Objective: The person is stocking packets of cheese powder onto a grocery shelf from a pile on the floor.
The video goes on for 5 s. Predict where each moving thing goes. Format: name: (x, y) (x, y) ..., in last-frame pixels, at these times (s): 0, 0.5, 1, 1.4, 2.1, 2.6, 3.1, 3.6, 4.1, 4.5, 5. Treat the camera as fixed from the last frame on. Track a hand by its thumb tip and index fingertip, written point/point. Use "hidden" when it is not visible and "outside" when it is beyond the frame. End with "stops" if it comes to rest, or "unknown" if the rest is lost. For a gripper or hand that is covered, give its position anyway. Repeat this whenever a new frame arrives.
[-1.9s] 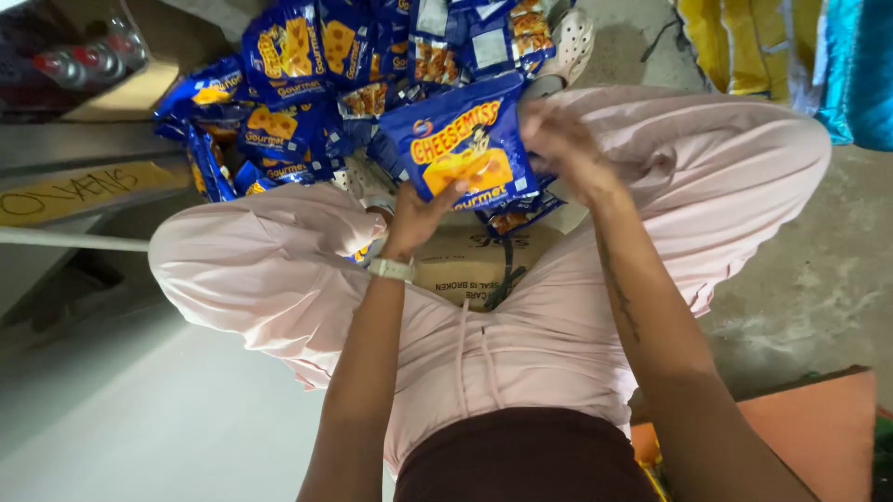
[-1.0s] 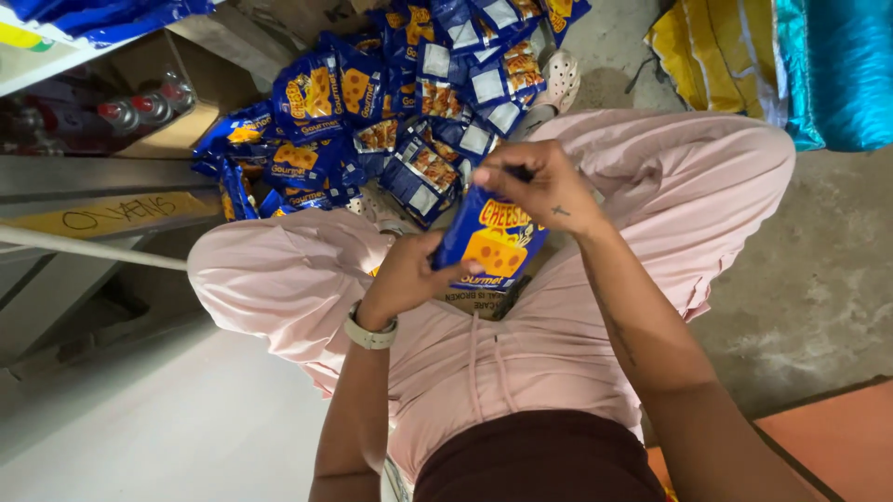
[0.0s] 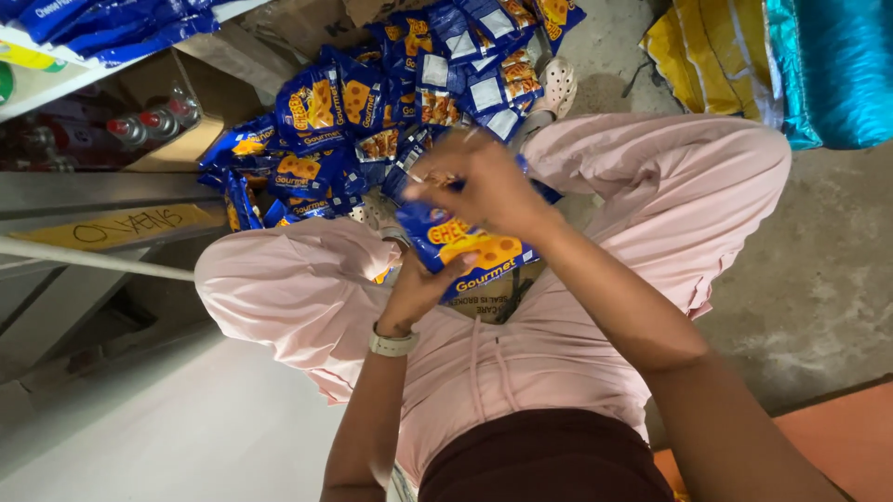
blue Cheesemiss cheese powder packet: (470, 243) (463, 231) (467, 241) (469, 239) (470, 234) (474, 234) (469, 207) (375, 55) outside outside outside
left hand: (474, 261)/(469, 242) (460, 254)/(457, 231) (451, 249)/(452, 234) (459, 261)/(460, 237) (447, 266)/(451, 228) (455, 287)/(453, 225) (444, 257)/(442, 196) (355, 132)/(328, 37) outside (30, 2)/outside outside
right hand: (414, 201)/(416, 178) (494, 244)/(483, 217) (489, 237)/(483, 231) (494, 243)/(485, 223) (518, 254)/(489, 191) (512, 170)/(492, 158) (490, 139)/(484, 124) (422, 35)/outside outside outside outside

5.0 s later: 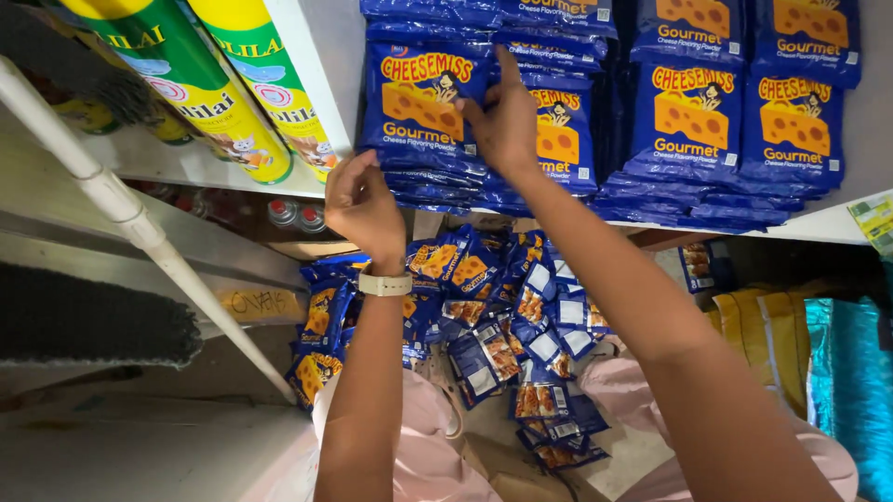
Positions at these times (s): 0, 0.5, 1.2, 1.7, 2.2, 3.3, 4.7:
left hand: (370, 162)/(369, 154) (371, 166)/(369, 156) (374, 172)/(367, 158) (387, 182)/(381, 143) (537, 309)/(535, 297) (535, 348)/(540, 328) (520, 363)/(489, 319)
right hand: (458, 107)/(496, 51) (384, 146)/(390, 88) (375, 143)/(395, 72) unknown

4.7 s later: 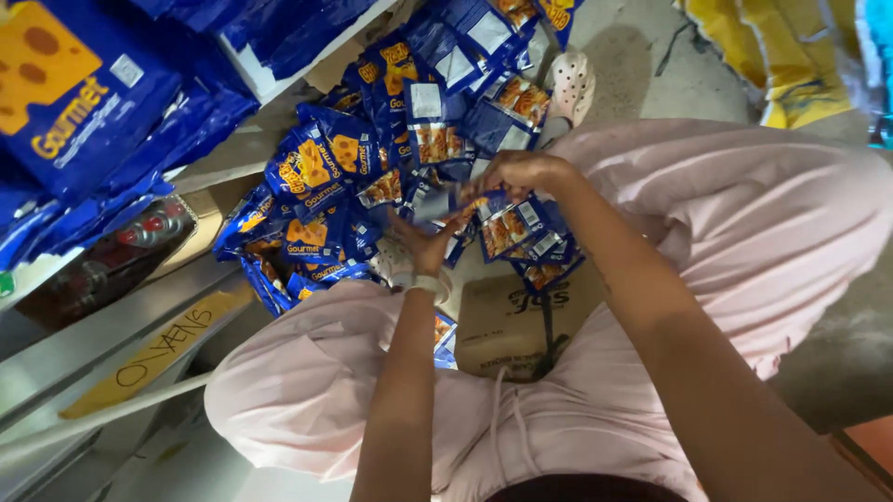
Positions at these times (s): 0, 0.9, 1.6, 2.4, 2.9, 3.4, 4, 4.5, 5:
blue Cheesemiss cheese powder packet: (435, 206) (429, 236) (440, 256) (449, 254) (467, 273) (464, 268) (458, 270) (459, 270) (465, 270)
left hand: (460, 222)/(409, 200) (425, 273)/(432, 253) (443, 275)/(448, 263) (452, 265)/(450, 250) (435, 277)/(441, 256) (425, 271)/(436, 255) (392, 276)/(424, 252) (390, 274)/(412, 257) (386, 278)/(415, 253)
right hand: (493, 177)/(489, 189) (457, 229)/(458, 209) (474, 258)/(462, 235) (468, 241)/(472, 233) (467, 249)/(455, 233) (454, 245)/(455, 240) (456, 246)/(451, 237) (463, 219)/(455, 221) (468, 179)/(457, 196)

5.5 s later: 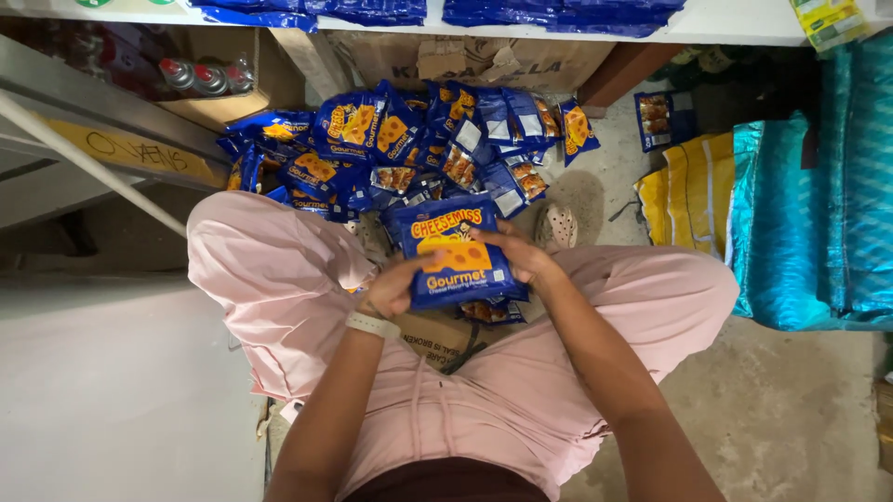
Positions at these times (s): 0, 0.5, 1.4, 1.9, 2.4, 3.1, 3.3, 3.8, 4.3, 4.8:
blue Cheesemiss cheese powder packet: (455, 252) (448, 245) (456, 133) outside outside outside outside outside stops
left hand: (435, 253)/(440, 245) (436, 269)/(437, 241) (403, 173)/(369, 88) outside outside outside outside outside (638, 136)/(661, 107) (640, 111)/(657, 91)
right hand: (471, 237)/(463, 229) (475, 259)/(466, 222) (482, 166)/(472, 106) outside outside outside outside (581, 5)/outside (651, 125)/(647, 118) (642, 116)/(636, 110)

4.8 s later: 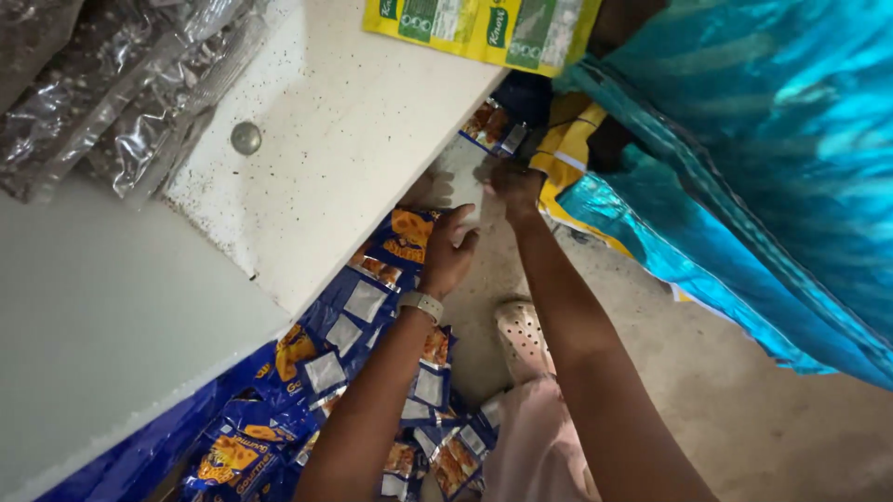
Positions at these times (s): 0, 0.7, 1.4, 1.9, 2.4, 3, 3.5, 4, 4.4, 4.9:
blue Cheesemiss cheese powder packet: (500, 125) (484, 279) (355, 450) outside outside outside outside outside outside outside
left hand: (474, 231)/(471, 204) (475, 325)/(453, 280) outside/(288, 493) outside outside outside outside outside outside outside
right hand: (513, 160)/(503, 160) (477, 290)/(472, 287) outside outside outside outside outside outside outside outside

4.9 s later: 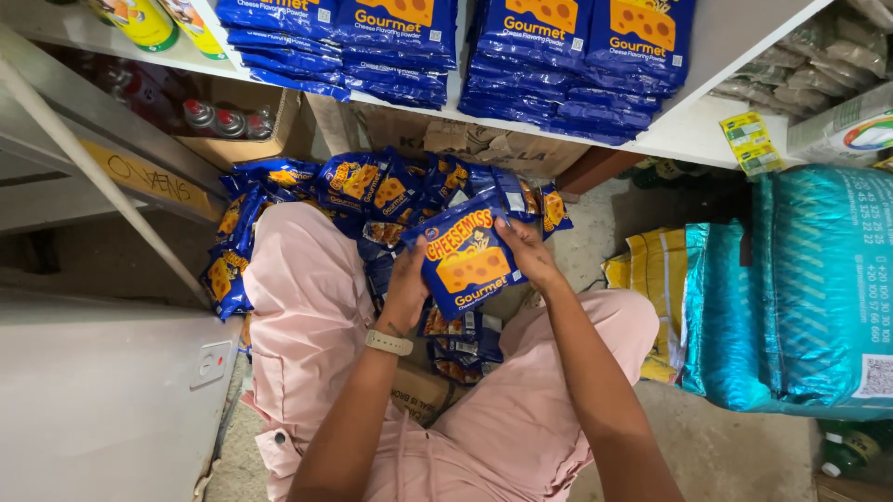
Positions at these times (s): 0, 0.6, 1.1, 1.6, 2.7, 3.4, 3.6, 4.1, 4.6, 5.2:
blue Cheesemiss cheese powder packet: (467, 257) (467, 260) (472, 264) (467, 257) (419, 181) outside outside hidden hidden hidden
left hand: (423, 241)/(440, 238) (415, 237)/(439, 235) (417, 237)/(445, 237) (409, 231)/(440, 228) (394, 179)/(395, 169) outside outside unknown
right hand: (498, 222)/(484, 228) (498, 223)/(487, 233) (503, 217)/(495, 231) (493, 226)/(484, 219) (451, 179)/(451, 167) outside outside unknown

